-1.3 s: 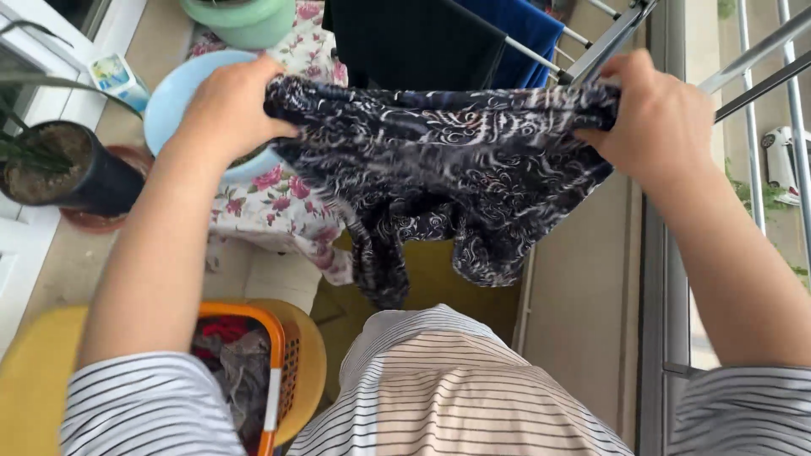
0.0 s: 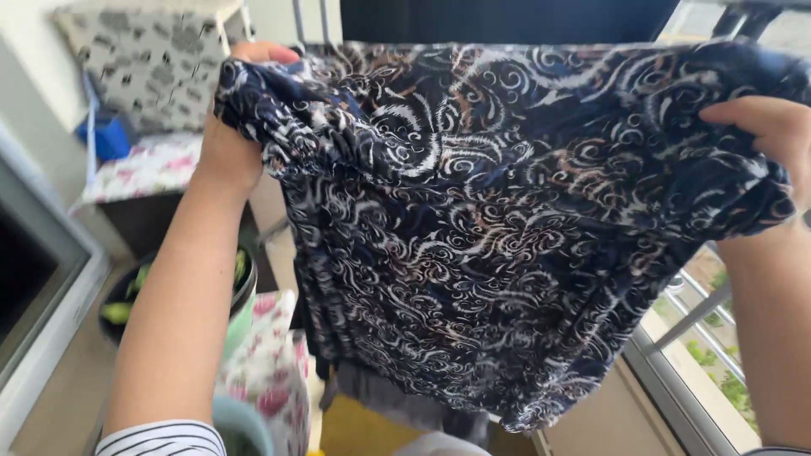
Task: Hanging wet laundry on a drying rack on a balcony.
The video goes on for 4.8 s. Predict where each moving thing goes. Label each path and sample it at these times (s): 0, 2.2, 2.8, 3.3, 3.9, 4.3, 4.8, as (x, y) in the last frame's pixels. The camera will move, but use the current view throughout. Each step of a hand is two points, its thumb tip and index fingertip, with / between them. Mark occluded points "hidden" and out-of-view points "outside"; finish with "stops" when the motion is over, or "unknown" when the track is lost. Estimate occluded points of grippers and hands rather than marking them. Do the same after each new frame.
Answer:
dark swirl-patterned garment: (488, 222) (457, 211) (425, 344) (436, 355) hidden hidden hidden
left hand: (275, 84)/(289, 67) (392, 104)/(393, 97) (389, 355)/(396, 343) outside unknown

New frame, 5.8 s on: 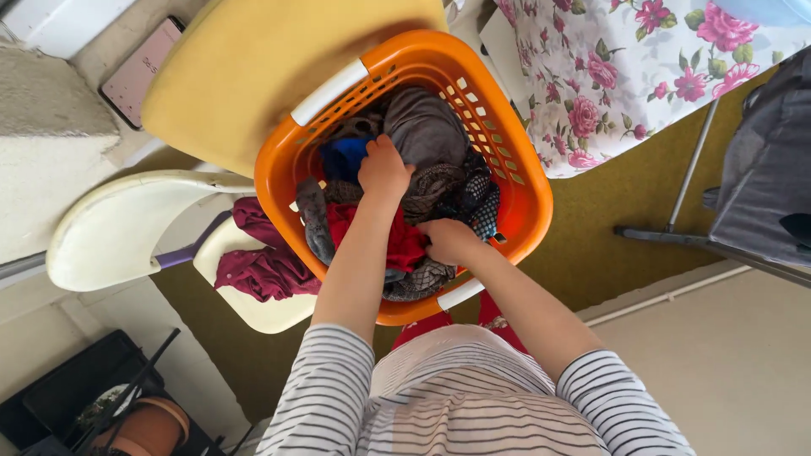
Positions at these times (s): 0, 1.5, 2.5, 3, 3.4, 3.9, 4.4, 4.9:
gray T-shirt: (424, 129) (439, 372) (421, 330) (377, 292) (341, 235) (375, 200) (471, 243) outside
red garment: (387, 238) (386, 214) stops
left hand: (411, 161)/(389, 140) (351, 312)/(359, 230) (359, 294)/(326, 241) (329, 351)/(338, 292) outside outside outside unknown
right hand: (433, 251)/(417, 231) outside/(655, 451) (480, 313)/(465, 286) (419, 264)/(416, 214) (718, 108)/(676, 90) outside outside outside

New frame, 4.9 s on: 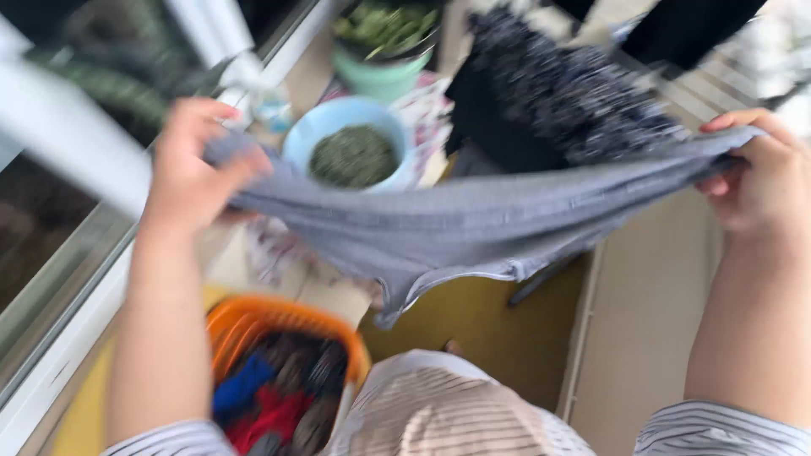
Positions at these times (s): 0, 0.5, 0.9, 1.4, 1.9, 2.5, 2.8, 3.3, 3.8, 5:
dark swirl-patterned garment: (577, 95) (577, 95) (577, 95) (577, 95) (577, 95) (577, 95) (577, 95) (577, 95) (574, 34) outside
gray T-shirt: (456, 225) (695, 75) outside outside outside outside outside outside outside hidden
left hand: (236, 144)/(212, 125) outside outside outside outside outside outside outside (551, 50)/(554, 44) outside
right hand: (738, 146)/(723, 138) outside outside outside outside outside outside (691, 17)/(704, 14) (581, 77)/(603, 57) outside

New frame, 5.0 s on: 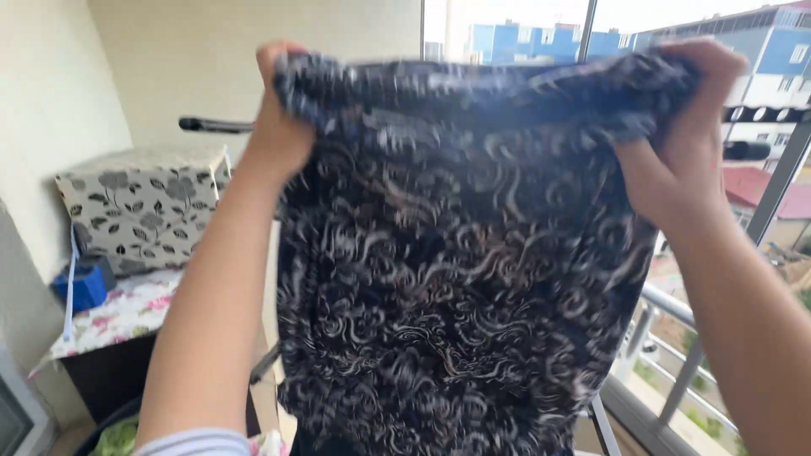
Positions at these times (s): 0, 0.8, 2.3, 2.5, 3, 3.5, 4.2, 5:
dark swirl-patterned garment: (463, 253) (471, 267) (464, 235) (468, 379) stops
metal drying rack: (437, 380) (437, 380) (437, 380) (437, 380) (437, 380) (437, 380) (437, 380) (536, 432)
left hand: (350, 104)/(306, 51) (342, 129)/(327, 139) (232, 92)/(215, 110) (230, 118)/(200, 111) (452, 374)/(446, 364) outside outside/(598, 450) outside
right hand: (628, 119)/(682, 64) (606, 160)/(650, 156) (693, 117)/(767, 144) (666, 133)/(701, 129) (532, 390)/(543, 378) outside outside/(643, 434) outside

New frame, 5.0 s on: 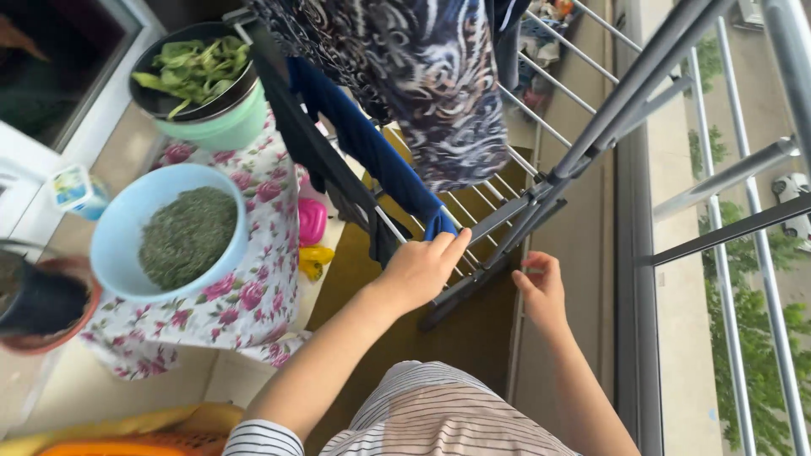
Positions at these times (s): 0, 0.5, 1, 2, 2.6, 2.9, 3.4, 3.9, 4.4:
metal drying rack: (507, 177) (446, 224) (381, 218) (396, 164) (367, 265) stops
left hand: (446, 261)/(464, 230) (325, 327)/(343, 302) (215, 286)/(218, 266) (336, 264)/(323, 253) (262, 441)/(256, 437) outside outside outside outside
right hand: (516, 273)/(529, 255) (481, 270)/(492, 262) (379, 293)/(391, 288) (361, 256)/(366, 249) (307, 373)/(306, 345) outside/(206, 451) outside outside outside

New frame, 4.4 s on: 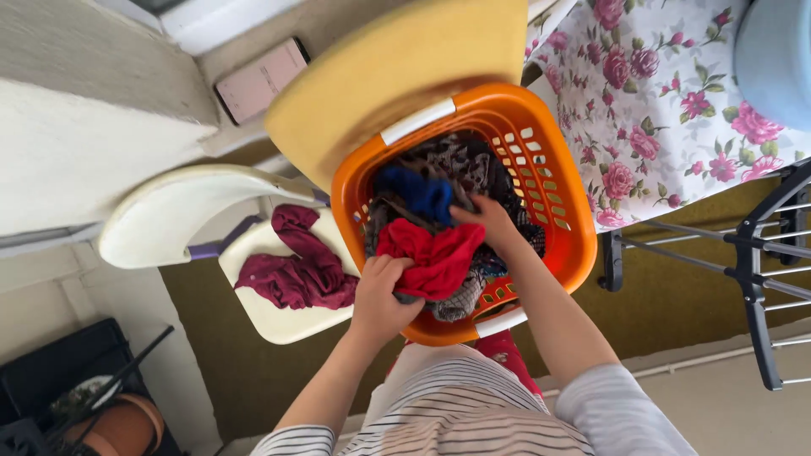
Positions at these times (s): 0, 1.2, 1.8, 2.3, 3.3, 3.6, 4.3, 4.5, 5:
gray garment with burgundy and black dots: (459, 162) (721, 322) outside outside outside outside outside outside outside
left hand: (420, 297)/(412, 265) (398, 147)/(407, 103) outside outside outside outside outside outside outside
right hand: (455, 212)/(462, 206) outside outside outside outside outside outside outside outside

